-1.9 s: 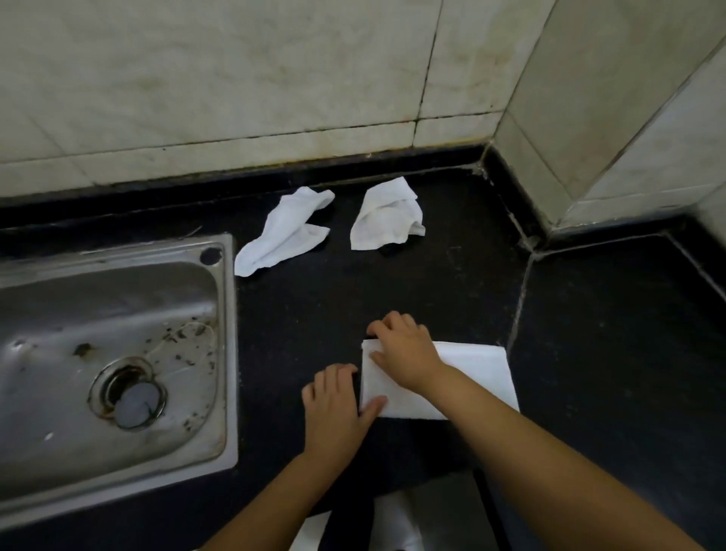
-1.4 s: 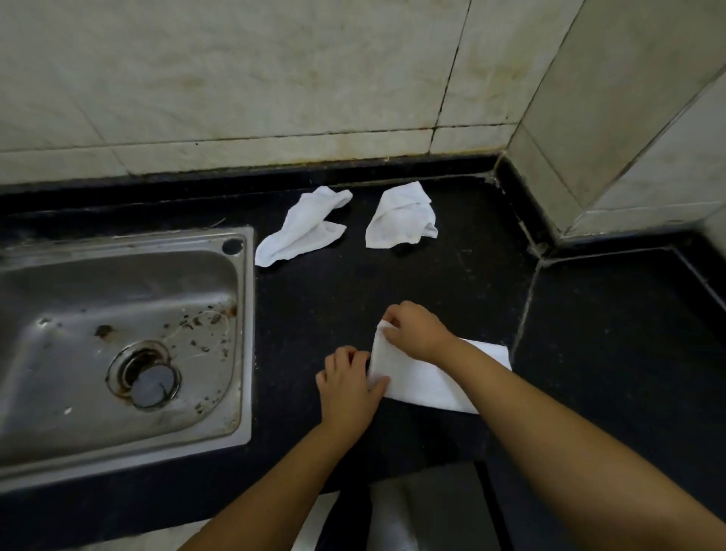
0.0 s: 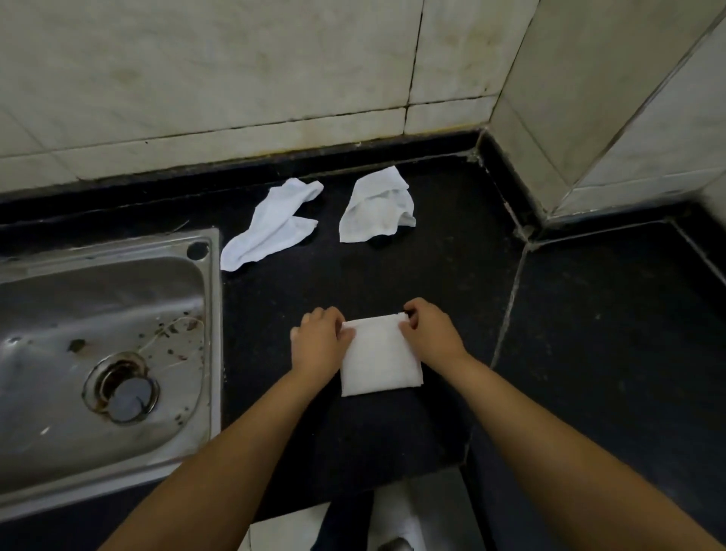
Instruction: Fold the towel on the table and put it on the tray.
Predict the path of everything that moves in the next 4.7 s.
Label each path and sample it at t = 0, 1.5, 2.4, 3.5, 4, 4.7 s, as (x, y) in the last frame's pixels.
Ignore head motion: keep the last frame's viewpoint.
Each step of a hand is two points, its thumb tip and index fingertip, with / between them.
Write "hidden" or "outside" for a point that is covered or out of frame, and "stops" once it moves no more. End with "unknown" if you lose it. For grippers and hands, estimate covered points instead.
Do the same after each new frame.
white towel: (380, 354) outside hidden hidden hidden hidden
left hand: (348, 323)/(341, 326) outside unknown
right hand: (403, 317)/(405, 305) outside unknown

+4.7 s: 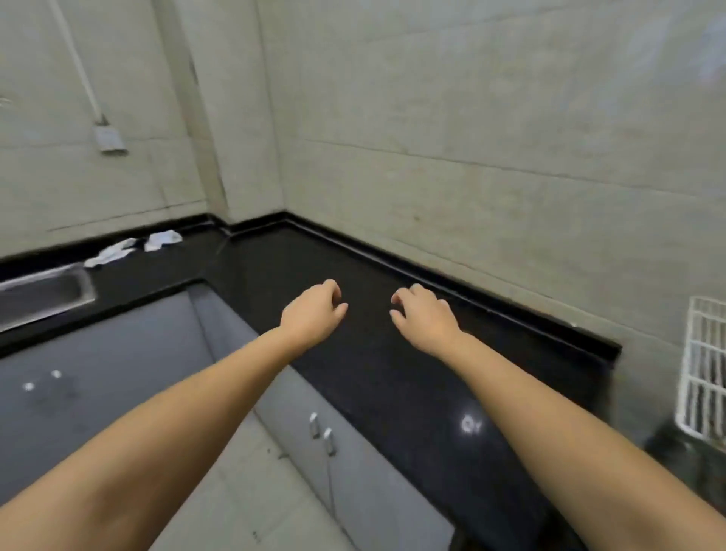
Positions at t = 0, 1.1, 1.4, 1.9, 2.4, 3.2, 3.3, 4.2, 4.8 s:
white towel: (112, 252) (112, 252) (112, 252) (105, 250) (112, 228) (150, 261) (153, 265) (160, 269) (146, 248)
left hand: (345, 302)/(337, 298) (104, 281)/(103, 283) (101, 266)/(101, 267) (89, 267)/(93, 267) (94, 224)/(94, 226) (129, 277)/(127, 277) (130, 282)/(127, 282) (134, 286)/(117, 284) (123, 249)/(127, 257)
right hand: (392, 307)/(395, 298) (150, 273)/(153, 276) (137, 258)/(140, 262) (118, 259)/(116, 259) (130, 219)/(125, 220) (179, 261)/(176, 263) (182, 266)/(179, 267) (131, 273)/(130, 272) (130, 233)/(123, 233)

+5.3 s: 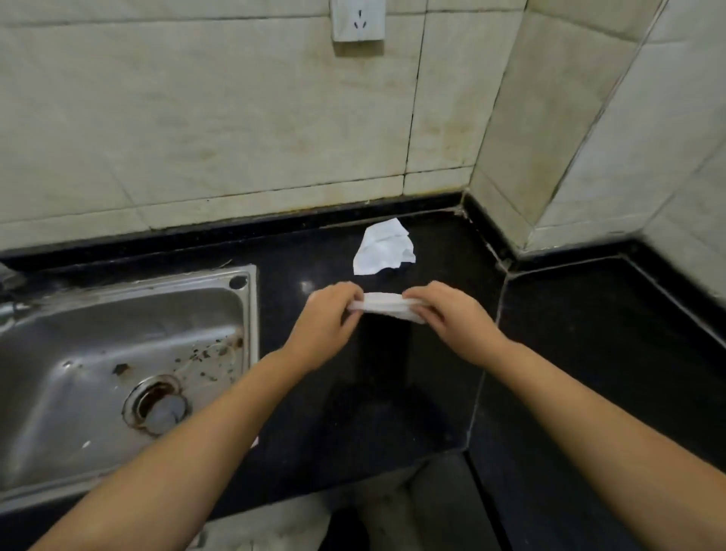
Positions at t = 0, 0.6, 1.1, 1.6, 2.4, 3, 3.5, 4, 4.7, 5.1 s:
white towel: (388, 306) (388, 357) (390, 357) (412, 348) outside hidden hidden hidden hidden hidden
left hand: (360, 309)/(359, 307) (365, 336)/(367, 330) (367, 341)/(352, 336) (388, 330)/(381, 315) outside unknown
right hand: (415, 308)/(406, 296) (413, 335)/(411, 336) (414, 345)/(429, 347) (435, 341)/(429, 335) outside unknown

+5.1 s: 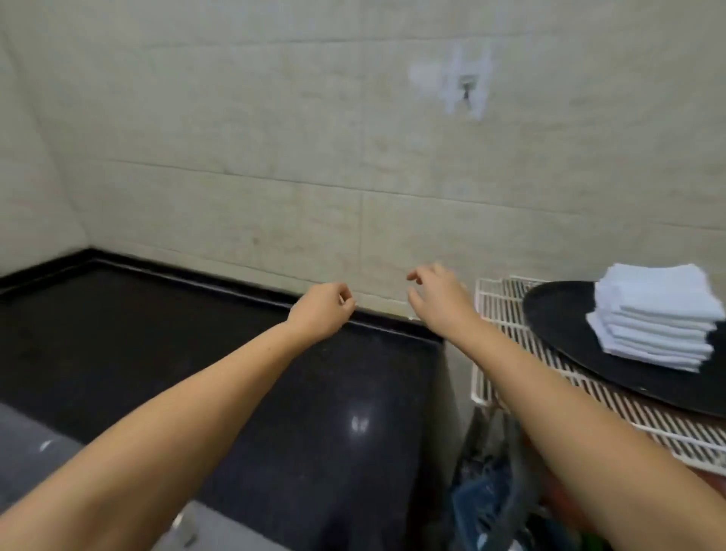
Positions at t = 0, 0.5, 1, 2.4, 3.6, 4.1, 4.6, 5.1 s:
left hand: (349, 299)/(348, 308) outside outside outside outside outside outside outside
right hand: (410, 286)/(409, 276) (40, 445)/(47, 425) outside outside outside outside outside outside

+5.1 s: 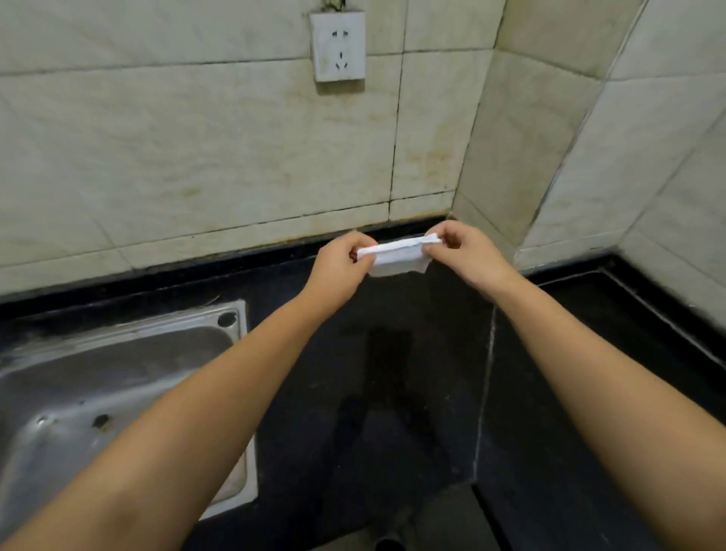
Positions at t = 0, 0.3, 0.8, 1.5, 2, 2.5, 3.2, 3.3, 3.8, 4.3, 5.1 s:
white towel: (398, 255) (397, 378) (401, 383) (398, 381) (464, 440) hidden hidden hidden hidden hidden hidden
left hand: (370, 254)/(374, 244) (379, 418)/(384, 414) (379, 357)/(380, 358) (377, 364)/(367, 361) (436, 416)/(444, 400) unknown
right hand: (424, 247)/(422, 245) (433, 420)/(427, 416) (424, 357)/(421, 356) (419, 367)/(425, 362) (489, 450)/(488, 438) unknown

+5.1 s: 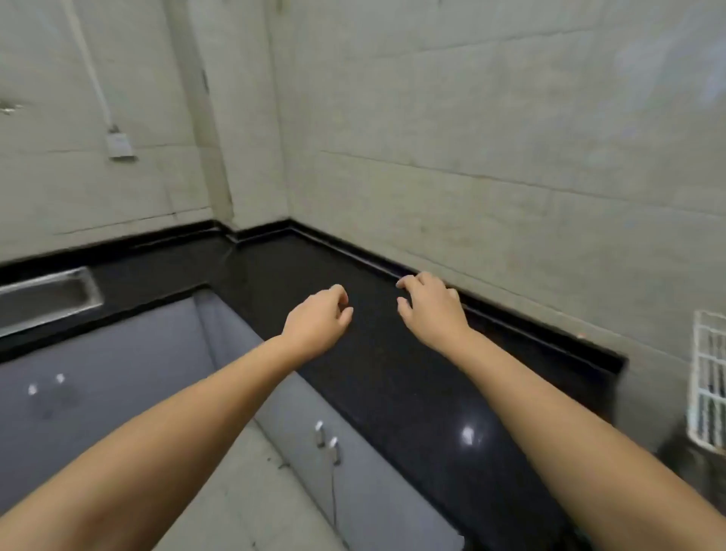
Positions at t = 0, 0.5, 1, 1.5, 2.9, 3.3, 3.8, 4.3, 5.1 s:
white towel: hidden outside outside outside (69, 236) (135, 256) (151, 277) (151, 280) (126, 229)
left hand: (350, 306)/(344, 304) (32, 412)/(28, 410) outside outside (29, 222)/(35, 227) (109, 259)/(113, 260) (117, 271)/(115, 277) (121, 282)/(108, 288) (115, 232)/(118, 233)
right hand: (400, 294)/(399, 281) (102, 389)/(106, 379) outside outside (86, 204)/(86, 207) (158, 244)/(157, 247) (167, 259)/(168, 263) (123, 274)/(122, 271) (136, 223)/(134, 222)

